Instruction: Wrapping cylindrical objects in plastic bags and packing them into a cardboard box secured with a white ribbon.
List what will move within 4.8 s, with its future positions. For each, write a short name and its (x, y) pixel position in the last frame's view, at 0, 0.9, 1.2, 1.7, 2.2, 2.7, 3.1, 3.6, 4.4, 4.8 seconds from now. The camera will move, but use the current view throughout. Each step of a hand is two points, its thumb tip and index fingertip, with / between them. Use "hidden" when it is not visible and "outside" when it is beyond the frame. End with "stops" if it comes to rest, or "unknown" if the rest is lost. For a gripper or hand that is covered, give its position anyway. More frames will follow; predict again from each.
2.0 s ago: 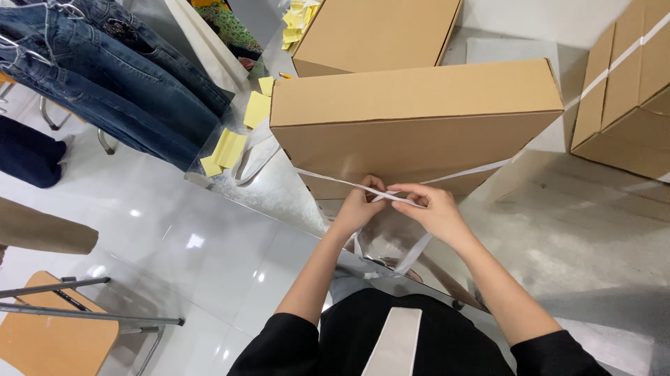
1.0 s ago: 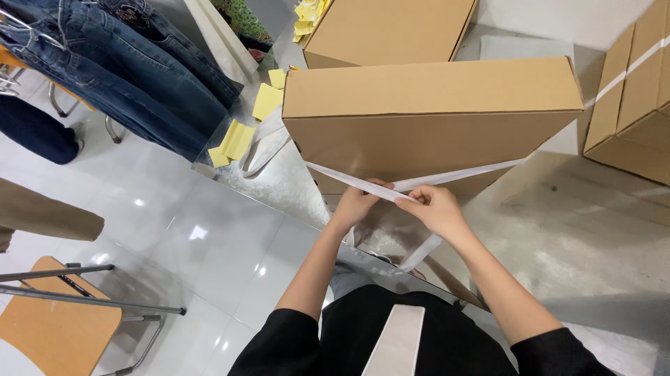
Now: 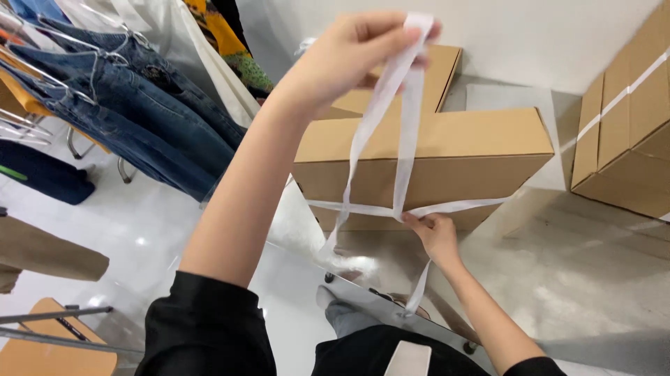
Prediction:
flat brown cardboard box: (419, 165) (419, 165) (419, 165) (412, 161) (413, 161) (412, 160) (419, 160) (422, 168) (386, 211) (391, 272)
long white ribbon: (398, 209) (401, 201) (409, 205) (406, 208) (408, 204) (403, 207) (397, 198) (397, 201) (327, 198) (385, 210)
left hand: (418, 29)/(439, 39) (386, 213)/(363, 212) (415, 183)/(411, 190) (400, 134)/(394, 133) (398, 132)/(390, 132) (396, 126)/(396, 103) (403, 129)/(403, 110) (425, 181)/(412, 122) (353, 257)/(355, 163) (375, 295)/(367, 235)
right hand: (402, 215)/(410, 233) (418, 202)/(418, 204) (414, 209)/(408, 214) (429, 218)/(403, 228) (409, 230)/(405, 226) (390, 236)/(385, 238) (376, 217)/(374, 223) (378, 221)/(378, 226) (466, 185)/(465, 185) (449, 97)/(433, 104)

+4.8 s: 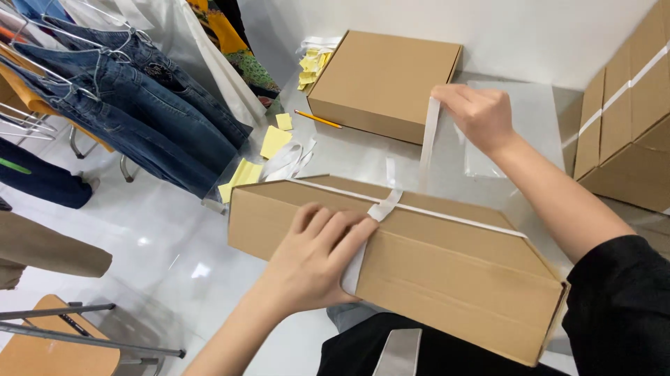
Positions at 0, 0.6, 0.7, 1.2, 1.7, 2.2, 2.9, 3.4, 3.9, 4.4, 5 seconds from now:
flat brown cardboard box: (398, 261) (398, 223) (400, 221) (410, 206) (410, 206) (411, 209) (412, 207) (412, 206) (409, 201) (404, 201) (404, 201)
long white ribbon: (389, 202) (395, 207) (398, 208) (412, 209) (412, 209) (413, 208) (413, 208) (413, 208) (413, 208) (407, 208) (401, 208)
left hand: (382, 283)/(373, 223) (389, 272)/(404, 260) (392, 268)/(409, 260) (414, 270)/(416, 255) (397, 235)/(396, 219) (320, 194)/(329, 201) (325, 197)/(333, 205) (332, 188)/(326, 201) (330, 183)/(319, 196) (410, 233)/(387, 212) (410, 237)/(390, 211)
right hand: (454, 89)/(437, 96) (420, 146)/(414, 153) (420, 165)/(412, 169) (414, 259)/(420, 259) (426, 258)/(411, 244) (488, 193)/(493, 202) (504, 215)/(498, 226) (492, 207)/(487, 219) (490, 192)/(497, 184) (402, 151)/(404, 144) (382, 128)/(385, 129)

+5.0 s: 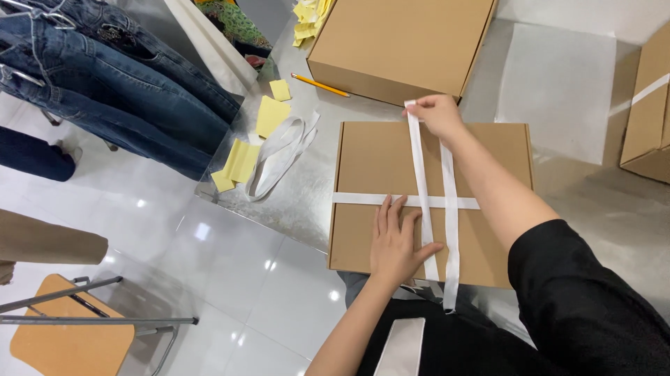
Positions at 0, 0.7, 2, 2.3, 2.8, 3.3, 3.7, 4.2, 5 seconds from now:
left hand: (442, 247)/(418, 214) (440, 247)/(416, 215) (430, 247)/(419, 230) (432, 245)/(418, 225) (430, 238)/(419, 222) (429, 235)/(418, 222) (439, 246)/(420, 221) stops
right hand: (405, 106)/(407, 105) (445, 134)/(437, 120) (462, 122)/(456, 121) (461, 172)/(464, 151) (437, 286)/(426, 290) (423, 288)/(416, 291) (432, 313)/(426, 293) (491, 183)/(477, 165) (436, 132)/(428, 124)

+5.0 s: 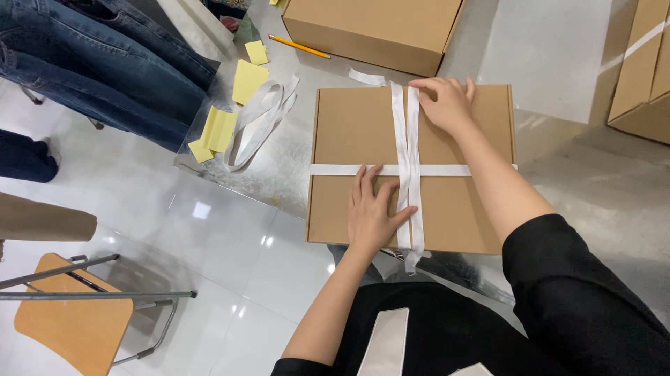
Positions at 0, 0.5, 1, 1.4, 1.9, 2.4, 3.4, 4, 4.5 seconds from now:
left hand: (416, 210)/(398, 186) (416, 208)/(397, 185) (407, 202)/(398, 193) (405, 197)/(399, 203) (403, 198)/(399, 203) (403, 196)/(397, 202) (402, 194)/(393, 194) (400, 189)/(396, 191) (433, 183)/(422, 161)
right hand: (419, 94)/(411, 85) (419, 88)/(416, 86) (425, 89)/(422, 90) (429, 82)/(424, 88) (416, 80)/(405, 79) (418, 82)/(406, 79) (411, 215)/(416, 204) (430, 205)/(430, 200) (421, 139)/(425, 132)

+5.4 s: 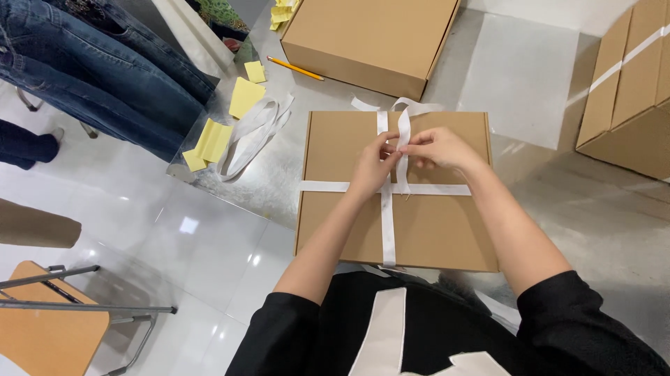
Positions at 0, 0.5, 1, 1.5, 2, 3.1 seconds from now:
long white ribbon: (396, 184) (392, 184) (392, 186) (394, 185) (397, 185) (395, 201)
left hand: (399, 154)/(399, 136) (383, 169)/(382, 153) (385, 190)/(388, 186) (396, 207)/(392, 198) (396, 205)/(392, 197) (376, 259)/(378, 233)
right hand: (401, 150)/(405, 150) (401, 148)/(406, 149) (406, 146)/(410, 147) (400, 167)/(404, 170) (417, 192)/(411, 178) (407, 298)/(397, 303)

